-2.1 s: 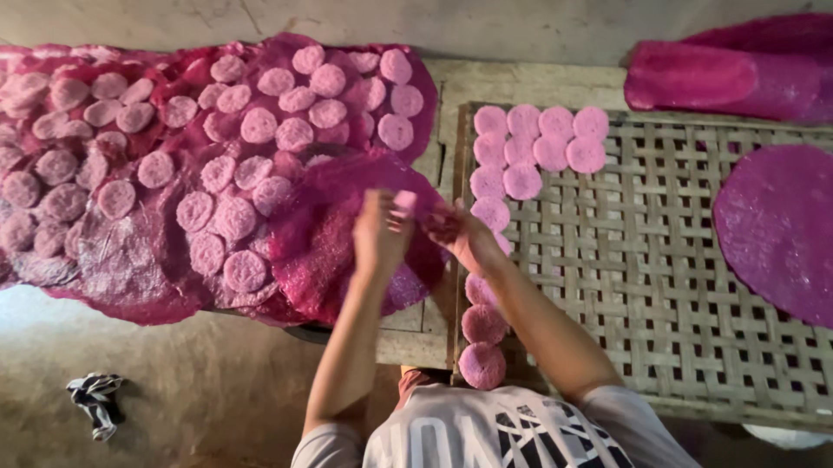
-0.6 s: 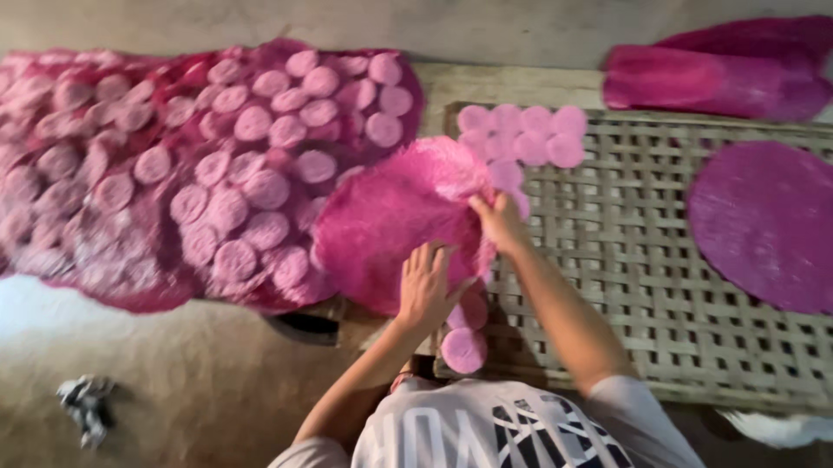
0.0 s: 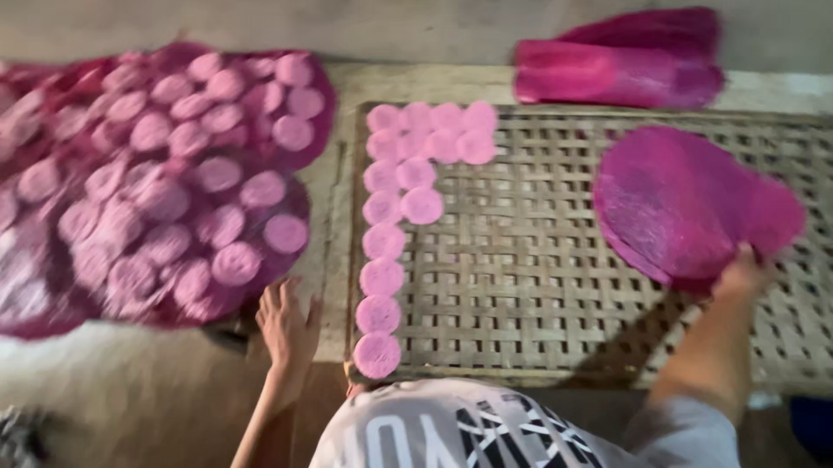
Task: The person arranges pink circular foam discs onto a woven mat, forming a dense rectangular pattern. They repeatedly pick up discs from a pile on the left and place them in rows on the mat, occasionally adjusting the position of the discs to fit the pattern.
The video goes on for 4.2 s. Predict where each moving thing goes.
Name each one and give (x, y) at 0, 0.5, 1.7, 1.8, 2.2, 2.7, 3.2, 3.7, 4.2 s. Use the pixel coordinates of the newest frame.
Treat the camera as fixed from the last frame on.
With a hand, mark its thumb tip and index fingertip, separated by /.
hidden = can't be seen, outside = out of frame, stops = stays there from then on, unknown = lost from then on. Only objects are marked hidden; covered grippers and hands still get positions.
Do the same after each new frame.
round magenta mesh sheet: (703, 208) (633, 198) stops
round magenta mesh sheet: (241, 241) (241, 241) (241, 241) (248, 230) (274, 251) (297, 257) stops
pink foam disc: (285, 234) (285, 234) (442, 231) stops
pink foam disc: (263, 190) (263, 190) (263, 190) (263, 190) (322, 221) (354, 229) (409, 268) (437, 260) (428, 268)
pink foam disc: (224, 225) (224, 225) (224, 225) (224, 225) (288, 252) (300, 254) (310, 257) (310, 257) (312, 264)
pink foam disc: (236, 264) (236, 264) (236, 264) (236, 264) (294, 295) (318, 302) stops
pink foam disc: (193, 282) (193, 282) (193, 282) (193, 282) (253, 308) (266, 314) stops
pink foam disc: (217, 173) (217, 173) (217, 173) (217, 173) (281, 200) (304, 205) stops
pink foam disc: hidden hidden hidden hidden (230, 197) (247, 198) stops
left hand: (315, 299)/(296, 276) (297, 247)/(268, 229) (324, 250)/(320, 241) (320, 244)/(317, 239) (358, 280)/(355, 266) (359, 229)/(346, 205) (379, 276)/(367, 243) (312, 248)/(309, 232) (313, 262)/(309, 253)

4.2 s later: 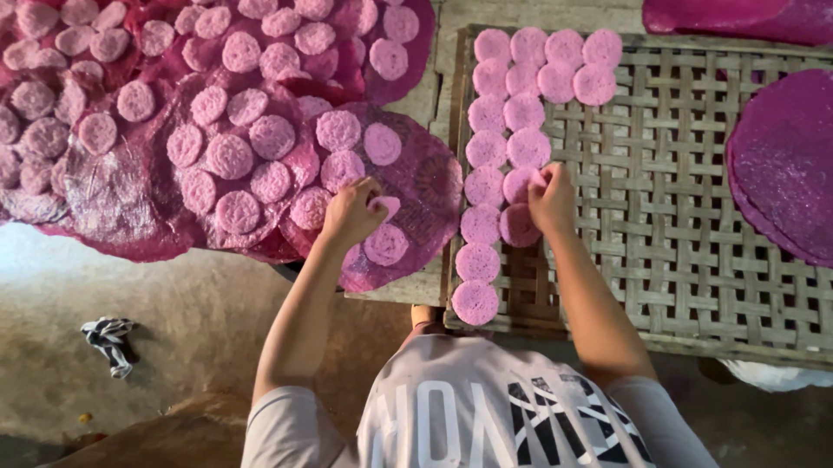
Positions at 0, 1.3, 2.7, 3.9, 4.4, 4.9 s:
pink foam disc: (523, 186) (496, 184) stops
pink foam disc: (384, 207) (487, 256) stops
pink foam disc: (385, 243) (385, 243) (517, 305) (481, 299) stops
pink foam disc: (337, 251) (337, 251) (338, 253) (533, 106) (527, 112) (527, 112)
pink foam disc: (381, 143) (381, 143) (381, 143) (364, 147) (565, 117) (556, 118)
left hand: (382, 205)/(379, 195) (338, 279)/(320, 258) (335, 263)/(312, 251) (365, 146)/(349, 128) (467, 178)/(456, 149) (406, 226)/(393, 205)
right hand: (529, 179)/(540, 169) (417, 261)/(419, 243) (526, 309)/(532, 281) (526, 127)/(537, 100) (556, 122)/(553, 115) (568, 101)/(582, 88)

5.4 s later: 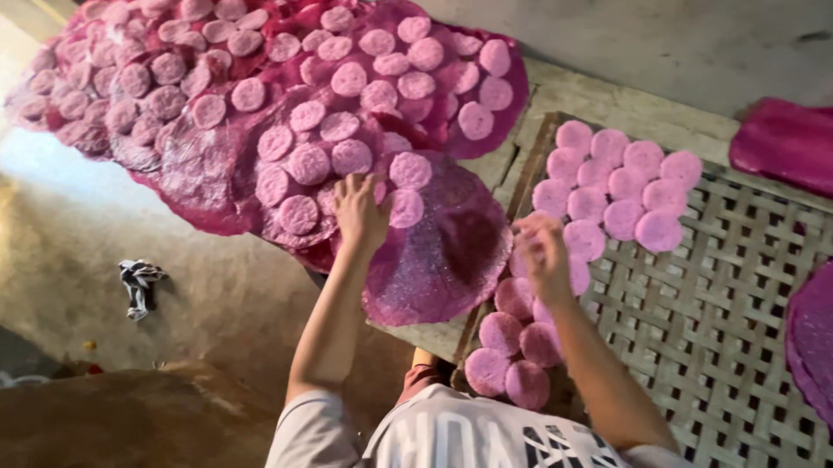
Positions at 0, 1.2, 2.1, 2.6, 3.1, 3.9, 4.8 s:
round magenta mesh sheet: (429, 241) (465, 280) (456, 267) stops
pink foam disc: (410, 170) (542, 202) (594, 174) (603, 244) (631, 248) stops
pink foam disc: (404, 208) (504, 203) (488, 193) (476, 192) (540, 221) (624, 282) (624, 282)
pink foam disc: hidden (482, 250) (471, 237) (471, 237) (471, 237) (470, 237) (524, 302)
left hand: (391, 198)/(380, 178) (420, 217)/(434, 195) (451, 221)/(451, 206) (469, 189)/(456, 172) (521, 236)/(524, 214) (443, 247)/(443, 232) (500, 306)/(502, 282)
right hand: (523, 238)/(527, 230) (515, 351)/(519, 350) (605, 178)/(597, 179) (602, 244)/(611, 232) (574, 249)/(545, 242) (617, 289)/(632, 274) (541, 309)/(504, 300)

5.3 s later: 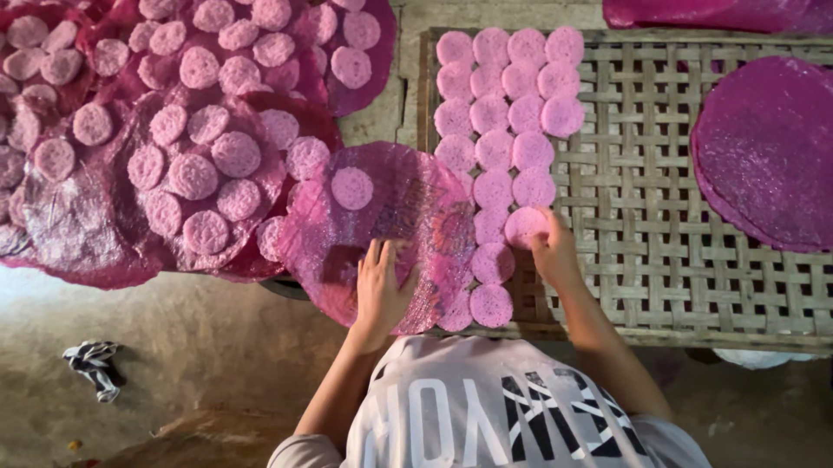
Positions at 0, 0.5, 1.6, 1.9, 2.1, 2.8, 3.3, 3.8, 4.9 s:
round magenta mesh sheet: (380, 237) (380, 237) (380, 237) (380, 237) (380, 237) (427, 227) (773, 151) (700, 171) (700, 171)
round magenta mesh sheet: (193, 186) (193, 186) (193, 186) (193, 186) (193, 186) (193, 186) (193, 186) (193, 186) (244, 230)
pink foam disc: (527, 227) (459, 241) stops
pink foam disc: (351, 187) (351, 187) (519, 260) (521, 260) (526, 251) (495, 262) (474, 269) stops
pink foam disc: (236, 153) (236, 153) (236, 153) (236, 153) (236, 153) (236, 153) (236, 153) (236, 153) (314, 213)
pink foam disc: (168, 125) (168, 125) (168, 125) (168, 125) (168, 125) (168, 125) (168, 125) hidden (244, 171)
pink foam disc: (208, 124) (208, 124) (208, 124) (208, 124) (208, 124) (208, 124) (208, 124) hidden (290, 179)
pink foam disc: (193, 175) (193, 175) (193, 175) (193, 175) (193, 175) (193, 175) (193, 175) (193, 175) (248, 234)
pink foam disc: (206, 233) (206, 233) (206, 233) (206, 233) (206, 233) (206, 233) (206, 233) (206, 233) (256, 289)
pink foam disc: (146, 166) (146, 166) (146, 166) (146, 166) (146, 166) (146, 166) (146, 166) (146, 166) (192, 215)
pink foam disc: (163, 213) (163, 213) (163, 213) (163, 213) (163, 213) (163, 213) (163, 213) (163, 213) (203, 264)
left hand: (417, 265)/(404, 243) (351, 210)/(334, 194) (429, 285)/(419, 260) (429, 280)/(420, 258) (422, 279)/(413, 256) (401, 273)/(406, 271) (415, 264)/(416, 258) (322, 233)/(305, 215) (327, 243)/(330, 227)
right hand: (536, 234)/(539, 208) (566, 261)/(595, 235) (523, 263)/(516, 246) (536, 266)/(536, 238) (536, 257)/(542, 224) (500, 184)/(509, 181) outside (779, 165)/(802, 154) (589, 250)/(602, 237)

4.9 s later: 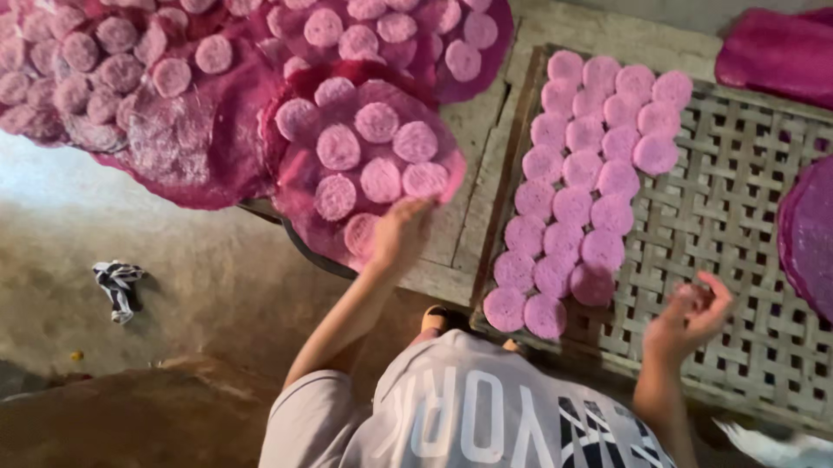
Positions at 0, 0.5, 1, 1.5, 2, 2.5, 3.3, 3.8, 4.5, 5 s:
pink foam disc: (424, 181) (425, 187) (424, 185) (510, 269) (555, 307) stops
pink foam disc: (376, 122) (376, 117) (376, 117) (376, 117) (376, 117) (370, 119) (617, 190) (619, 192) (627, 174) (627, 174)
pink foam disc: (415, 142) (411, 138) (411, 138) (411, 138) (411, 138) (411, 138) (350, 123) (388, 130) (611, 214) (623, 208)
pink foam disc: (381, 179) (387, 181) (387, 181) (387, 181) (387, 181) (387, 181) (387, 181) (387, 181) (368, 180) (452, 208)
left hand: (428, 213)/(435, 198) (414, 175)/(411, 157) (409, 181)/(412, 161) (493, 281)/(484, 238) (437, 258)/(430, 235) (403, 139)/(390, 110) (348, 124)/(322, 104) (383, 138)/(378, 137) (367, 179)/(353, 155) (450, 227)/(445, 209)
right hand: (685, 289)/(700, 280) (600, 269)/(605, 256) (500, 259)/(496, 250) (523, 280)/(523, 264) (559, 316)/(569, 290) (537, 279)/(544, 255) (618, 194)/(618, 181) (585, 196)/(596, 175) (613, 220)/(625, 201) (530, 236)/(509, 235)

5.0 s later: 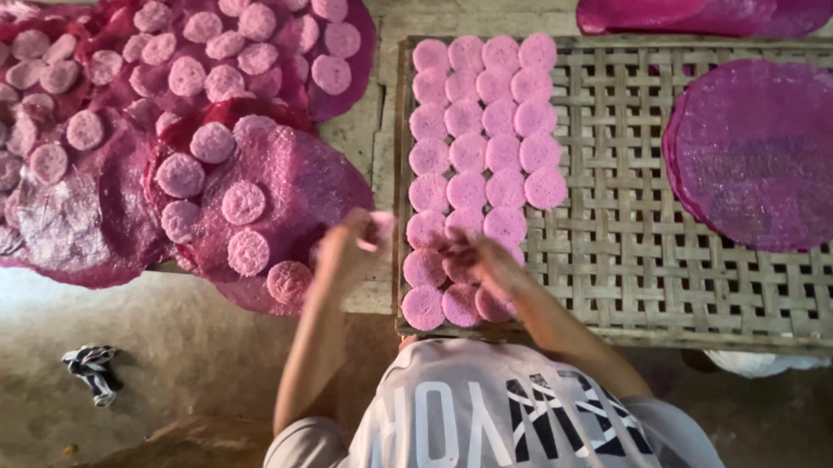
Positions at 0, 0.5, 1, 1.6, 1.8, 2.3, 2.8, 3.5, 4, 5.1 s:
round magenta mesh sheet: (286, 217) (286, 217) (286, 217) (286, 217) (286, 217) (286, 217) (286, 217) (290, 233) (382, 198) (472, 211)
pink foam disc: (377, 230) (531, 221) (537, 222) (537, 222) (537, 222) (537, 222) (537, 222) (537, 222) hidden hidden
pink foam disc: (329, 258) (329, 258) (335, 253) (518, 264) (524, 267) (531, 261) (531, 261) (531, 261) (531, 261) hidden
pink foam disc: (289, 281) (289, 281) (289, 281) (290, 277) (283, 280) (348, 273) (524, 297) (522, 303) stops
pink foam disc: (242, 203) (242, 203) (242, 203) (242, 203) (242, 203) (242, 203) (242, 203) (242, 203) (337, 160) (553, 69)
pink foam disc: (247, 251) (247, 251) (247, 251) (247, 251) (247, 251) (247, 251) (247, 251) (247, 251) (319, 214) (449, 189)
left hand: (388, 246)/(379, 229) (308, 255)/(288, 225) (334, 249)/(319, 233) (291, 281)/(256, 260) (284, 293)/(257, 280) (352, 286)/(340, 264) (423, 278)/(418, 256) (240, 271)/(210, 275) (281, 210)/(282, 198) (444, 195)/(445, 178)
right hand: (468, 232)/(451, 236) (535, 225)/(543, 203) (497, 247)/(503, 224) (525, 272)/(520, 262) (530, 273)/(542, 265) (482, 282)/(473, 275) (532, 307)/(536, 283) (348, 162)/(351, 140) (456, 136)/(462, 135) (552, 63)/(548, 60)

